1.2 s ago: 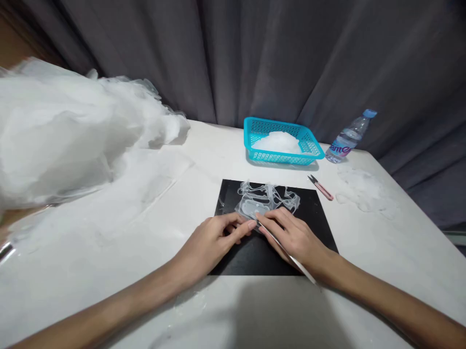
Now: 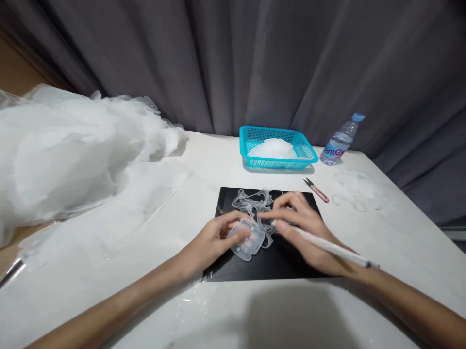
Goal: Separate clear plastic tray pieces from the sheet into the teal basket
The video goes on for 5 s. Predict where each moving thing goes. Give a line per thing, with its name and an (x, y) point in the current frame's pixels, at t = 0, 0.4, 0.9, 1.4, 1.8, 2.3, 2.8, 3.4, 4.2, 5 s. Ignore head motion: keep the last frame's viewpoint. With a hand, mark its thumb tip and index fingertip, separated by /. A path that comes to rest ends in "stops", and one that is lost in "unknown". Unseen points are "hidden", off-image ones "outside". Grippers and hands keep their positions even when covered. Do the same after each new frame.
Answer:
white craft knife: (328, 246) (278, 246) (287, 249) (280, 222) (309, 236) (289, 259) (293, 225) (329, 203) (285, 278) (299, 264)
clear plastic tray piece: (246, 239) (245, 245) (249, 252) (257, 263) (252, 236) (254, 234) (244, 220) (250, 221) (259, 226) (258, 229)
clear plastic scrap frame: (255, 205) (261, 206) (260, 210) (262, 213) (269, 209) (269, 209) (272, 209) hidden hidden hidden
left hand: (255, 232)/(254, 225) (253, 228)/(249, 236) (252, 247)/(251, 257) (251, 260)/(263, 258) (248, 223)/(249, 228) (253, 234)/(257, 232) (240, 210)/(242, 201) (239, 206)/(250, 205) (258, 234)/(258, 212) (261, 236)/(254, 216)
right hand: (278, 224)/(258, 220) (253, 227)/(255, 236) (258, 236)/(262, 241) (276, 206)/(278, 210) (276, 216)/(276, 211) (270, 232)/(267, 232) (278, 205)/(277, 207) (316, 191)/(319, 177) (274, 241)/(264, 232) (276, 232)/(272, 235)

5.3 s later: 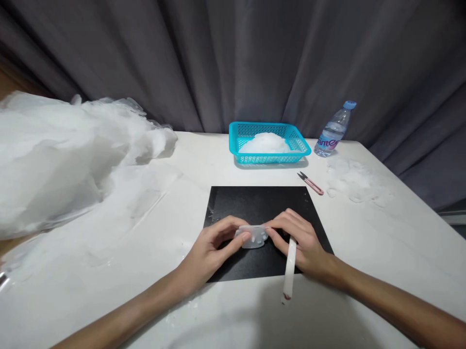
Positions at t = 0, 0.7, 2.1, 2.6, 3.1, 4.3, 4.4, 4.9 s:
white craft knife: (290, 268) (283, 276) (287, 177) (281, 176) (275, 182) (309, 203) (298, 211) (297, 205)
clear plastic sheet of trays: (109, 213) (109, 213) (77, 212) (154, 218) (229, 209) (267, 231) (261, 235) (266, 235)
left hand: (250, 233)/(252, 237) (250, 244)/(259, 237) (160, 182)/(146, 178) (193, 168)/(186, 171) (251, 168)/(245, 183) (252, 202)/(253, 190) (251, 200)/(251, 192) (274, 229)/(267, 198)
right hand: (270, 231)/(263, 233) (267, 237)/(256, 237) (291, 167)/(289, 169) (280, 166)/(276, 168) (259, 178)/(271, 182) (290, 206)/(282, 197) (286, 211)/(281, 203) (289, 189)/(288, 197)

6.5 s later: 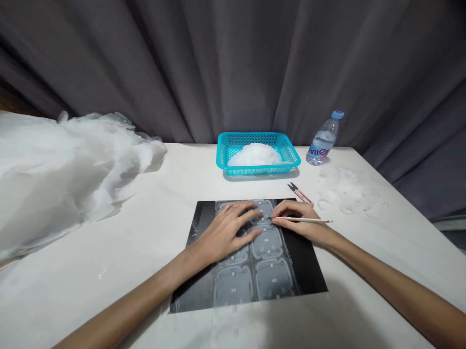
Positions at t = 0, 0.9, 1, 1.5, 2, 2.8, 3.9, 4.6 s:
white craft knife: (300, 220) (297, 225) (298, 224) (297, 225) (302, 228) (296, 239) (315, 203) (272, 204)
clear plastic tray piece: (264, 209) (264, 209) (264, 209) (264, 209) (264, 209) (264, 209) (250, 219) (260, 224)
left hand: (259, 230)/(263, 214) (261, 232)/(262, 220) (262, 233)/(262, 220) (262, 234)/(262, 220) (263, 235)/(262, 222) (264, 236)/(264, 209) (262, 215)/(254, 210) (260, 218)/(262, 224)
right hand: (273, 220)/(273, 219) (273, 226)/(271, 228) (272, 227)/(271, 229) (272, 226)/(270, 228) (280, 227)/(274, 231) (272, 227)/(265, 226) (289, 189)/(269, 203) (263, 208)/(263, 211)

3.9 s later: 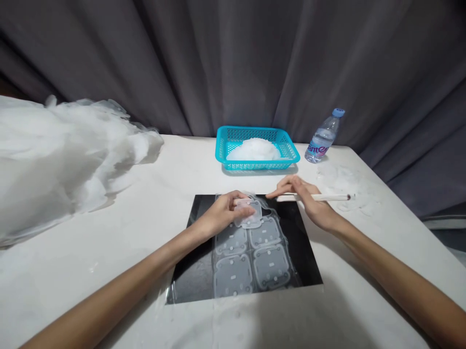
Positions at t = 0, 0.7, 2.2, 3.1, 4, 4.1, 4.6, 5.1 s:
white craft knife: (313, 198) (270, 200) (298, 212) (303, 208) (300, 210) (302, 210) (298, 209) (306, 222)
clear plastic tray piece: (248, 213) (258, 218) (256, 215) (258, 212) (256, 210) (256, 210) (254, 219) (243, 206)
left hand: (260, 210)/(252, 205) (258, 213)/(260, 220) (257, 196)/(257, 207) (258, 195)/(259, 206) (264, 216)/(259, 205) (264, 217)/(258, 206) (267, 233)/(260, 218) (257, 213)/(239, 205)
right hand: (288, 184)/(267, 198) (260, 204)/(260, 206) (266, 202)/(269, 200) (274, 196)/(271, 191) (264, 208)/(267, 189) (265, 206)/(267, 189) (263, 204)/(265, 187) (263, 211)/(264, 218)

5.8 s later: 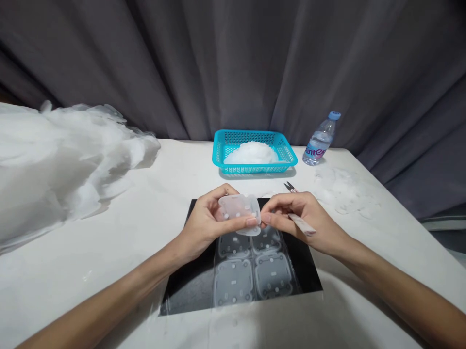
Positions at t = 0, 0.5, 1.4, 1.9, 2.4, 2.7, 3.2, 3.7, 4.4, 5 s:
white craft knife: (301, 224) (300, 224) (295, 230) (297, 232) (295, 236) (291, 229) (299, 228) (274, 215) (263, 219) (288, 210)
clear plastic tray piece: (240, 213) (240, 215) (240, 215) (240, 215) (241, 216) (239, 216) (238, 215) (242, 216) (230, 152) hidden
left hand: (258, 223)/(238, 210) (262, 224)/(238, 212) (261, 222)/(242, 214) (260, 221)/(242, 214) (261, 223)/(243, 213) (257, 223)/(240, 214) (257, 223)/(239, 213) (256, 226)/(247, 214) (237, 145)/(233, 145) (237, 240)/(239, 220)
right hand: (256, 219)/(261, 225) (256, 221)/(260, 228) (261, 221)/(262, 227) (261, 222)/(262, 227) (262, 225)/(263, 229) (267, 219)/(268, 220) (257, 221)/(261, 227) (270, 204)/(270, 208) (261, 202)/(261, 205) (279, 192)/(260, 204)

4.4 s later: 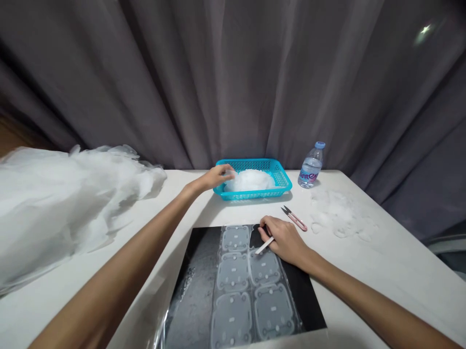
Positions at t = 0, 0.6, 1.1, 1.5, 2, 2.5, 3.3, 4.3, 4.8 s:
white craft knife: (265, 245) (286, 237) (270, 250) (268, 254) (265, 260) (271, 258) (271, 259) (271, 265) (274, 228)
clear plastic tray piece: (236, 238) (236, 238) (236, 238) (236, 238) (236, 238) (236, 238) (236, 238) (236, 238) (244, 225)
left hand: (239, 174)/(235, 174) (239, 269)/(241, 248) (242, 270)/(241, 241) (243, 272)/(241, 240) (244, 271)/(240, 241) (243, 270)/(240, 241) (243, 271)/(240, 241) (242, 268)/(240, 241) (239, 257)/(238, 224)
right hand: (263, 228)/(262, 231) (276, 219)/(261, 231) (248, 254)/(245, 253) (247, 259)/(244, 260) (247, 261)/(240, 262) (253, 260)/(244, 261) (255, 261)/(246, 261) (254, 263)/(245, 263) (254, 218)/(251, 224)

